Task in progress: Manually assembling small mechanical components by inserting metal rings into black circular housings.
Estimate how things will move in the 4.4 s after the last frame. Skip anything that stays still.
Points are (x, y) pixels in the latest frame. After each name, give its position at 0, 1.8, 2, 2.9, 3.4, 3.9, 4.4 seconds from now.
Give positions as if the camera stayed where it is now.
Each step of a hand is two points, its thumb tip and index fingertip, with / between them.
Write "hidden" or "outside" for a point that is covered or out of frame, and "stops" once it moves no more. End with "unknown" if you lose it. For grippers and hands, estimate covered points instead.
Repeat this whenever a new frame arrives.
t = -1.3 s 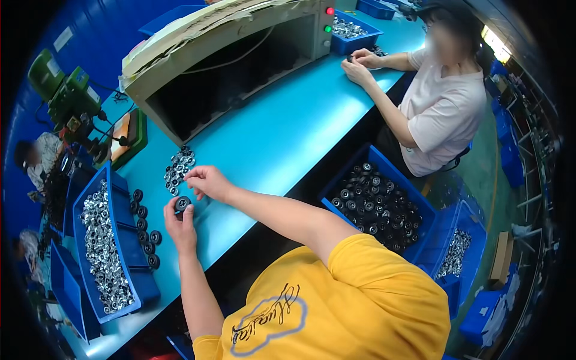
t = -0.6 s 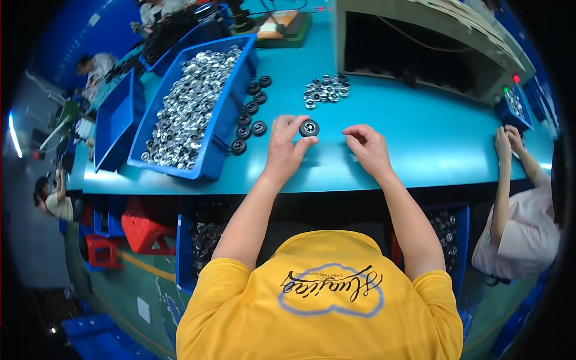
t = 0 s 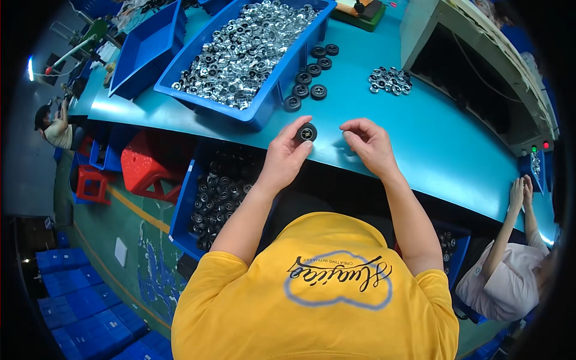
bunch of assembled black wheels: (311, 77) (319, 65) (311, 67) (301, 118) (224, 204) hidden hidden
handful of shiny metal rings: hidden hidden hidden hidden hidden (240, 82) (232, 63)
left hand: (311, 146)/(309, 120) (214, 203)/(215, 198) (240, 194)/(240, 187) (267, 167)/(268, 151) (210, 206)/(211, 201) (225, 104)/(227, 68) (235, 86)/(239, 63)
right hand: (345, 136)/(341, 131) (325, 55)/(329, 42) (311, 56)/(317, 47) (292, 133)/(295, 115) (234, 207)/(224, 194) (253, 103)/(239, 67) (236, 87)/(229, 59)

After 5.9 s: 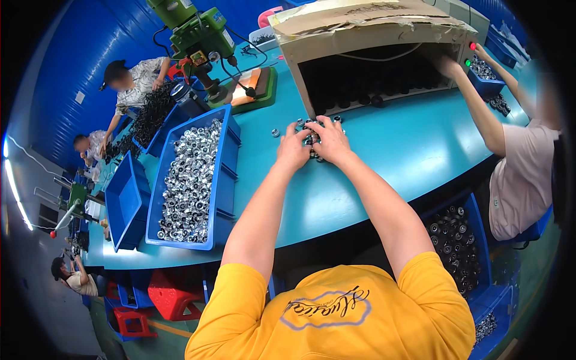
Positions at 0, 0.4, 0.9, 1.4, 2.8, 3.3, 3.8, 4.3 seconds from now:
pile of shiny metal rings: (314, 135) (315, 138) (316, 139) (314, 141) (313, 139) (313, 139) (319, 135) (301, 143)
small handful of shiny metal rings: hidden hidden hidden hidden (218, 135) (225, 107) (302, 133) hidden
left hand: (307, 146)/(309, 131) (295, 147)/(303, 122) (295, 137)/(300, 121) (298, 123)/(297, 119) (224, 141)/(220, 134) (233, 112)/(232, 113) (312, 143)/(307, 133) (288, 145)/(285, 133)
right hand: (318, 145)/(309, 126) (324, 140)/(322, 122) (337, 129)/(340, 119) (326, 133)/(332, 118) (261, 205)/(254, 199) (260, 207)/(256, 202) (310, 182)/(309, 178) (301, 134)/(300, 129)

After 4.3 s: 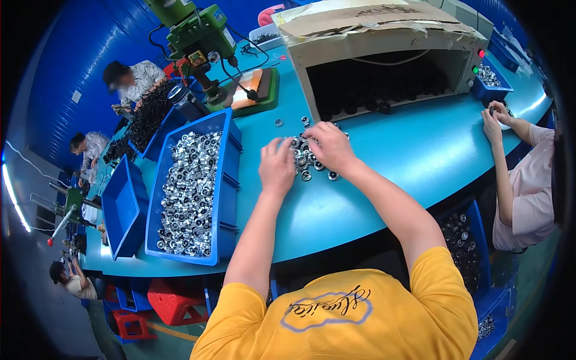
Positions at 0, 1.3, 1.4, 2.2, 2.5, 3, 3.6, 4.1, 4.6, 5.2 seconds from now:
black circular housing: hidden (385, 111) (384, 116) (337, 193) (349, 225) (337, 242) (339, 241) (335, 237) (338, 231) (334, 228)
left hand: (294, 154)/(291, 141) (295, 161)/(287, 150) (310, 171)/(308, 160) (337, 203)/(335, 201) (346, 234)/(344, 232) (334, 252)/(335, 248) (334, 248)/(338, 247) (335, 243)/(334, 244) (336, 238)/(335, 238) (330, 234)/(333, 236)
right hand: (309, 143)/(308, 138) (386, 117)/(389, 113) (380, 121)/(382, 118) (339, 198)/(340, 201) (351, 231)/(353, 231) (340, 251)/(343, 248) (342, 248)/(347, 245) (340, 246)/(343, 243) (341, 241)/(345, 238) (336, 239)/(341, 235)

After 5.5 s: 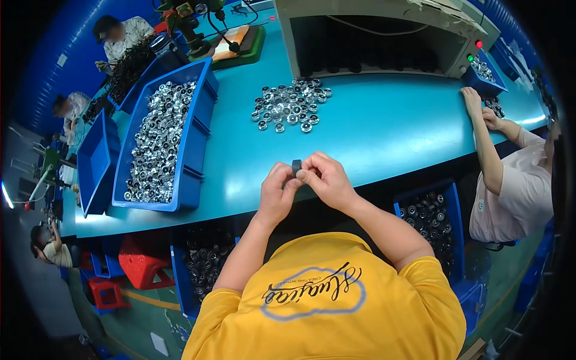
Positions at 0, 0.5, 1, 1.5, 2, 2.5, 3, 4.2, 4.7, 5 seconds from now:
black circular housing: (297, 167) (295, 160) (285, 159) (291, 160) (296, 163) (282, 158) (286, 158) (293, 163) stops
shiny metal ring: (306, 127) (306, 127) (306, 127) (306, 127) (306, 127) (307, 128) (296, 156) (293, 166) stops
left hand: (301, 178)/(298, 175) (293, 166)/(298, 169) (274, 159)/(286, 158) (281, 163)/(287, 163) (295, 169)/(297, 172) (272, 159)/(283, 158) (279, 160)/(288, 158) (290, 165)/(290, 158) (293, 164)/(293, 152) (293, 165)/(294, 154)
right hand: (298, 175)/(304, 175) (299, 168)/(304, 165) (308, 134)/(305, 125) (292, 176)/(297, 166) (298, 174)/(303, 173) (312, 133)/(314, 127) (303, 163)/(303, 156) stops

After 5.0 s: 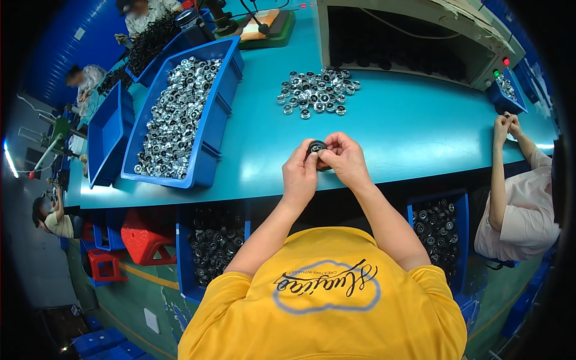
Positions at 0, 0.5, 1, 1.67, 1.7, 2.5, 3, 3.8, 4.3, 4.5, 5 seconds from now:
black circular housing: (316, 148) (321, 150) (322, 149) (320, 152) (320, 152) (323, 154) (320, 148) (324, 150) (333, 148) (339, 149) (321, 145)
shiny metal ring: (316, 149) (321, 152) hidden hidden hidden hidden (321, 148) (325, 150) (334, 148) (340, 149) (321, 145)
left hand: (315, 153)/(317, 142) (319, 154)/(321, 143) (316, 153)/(317, 143) (316, 157)/(316, 142) (318, 158)/(318, 143) (321, 161)/(322, 140) (323, 161)/(319, 138) (324, 163)/(320, 141) (339, 158)/(332, 138) (340, 161)/(336, 140) (327, 157)/(316, 136)
right hand: (320, 152)/(323, 146) (323, 152)/(324, 147) (323, 152)/(324, 148) (322, 151)/(325, 149) (323, 150)/(325, 148) (325, 149)/(325, 146) (324, 147)/(321, 143) (332, 142)/(328, 147) (338, 151)/(336, 142) (343, 149)/(339, 143) (332, 143)/(326, 137)

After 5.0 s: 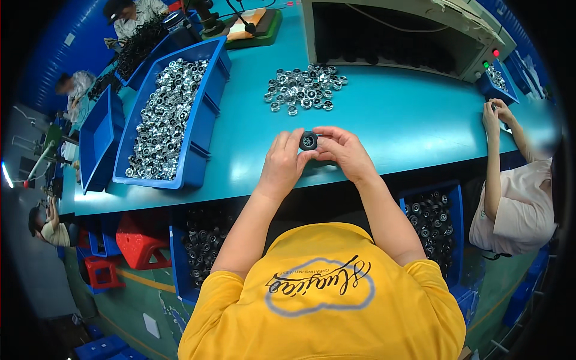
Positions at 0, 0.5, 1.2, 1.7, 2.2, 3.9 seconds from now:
black circular housing: (308, 140) (249, 148) (248, 149) (257, 150) (273, 153) (227, 152)
shiny metal ring: (308, 140) (250, 148) (248, 148) (258, 150) (273, 153) (227, 151)
left hand: (314, 152)/(303, 132) (258, 157)/(241, 143) (251, 158)/(242, 144) (262, 159)/(251, 143) (275, 166)/(269, 142) (310, 142)/(309, 133)
right hand: (319, 138)/(313, 133) (302, 144)/(299, 139) (270, 147)/(254, 142) (274, 149)/(269, 139) (282, 150)/(277, 145) (351, 61)/(352, 57)

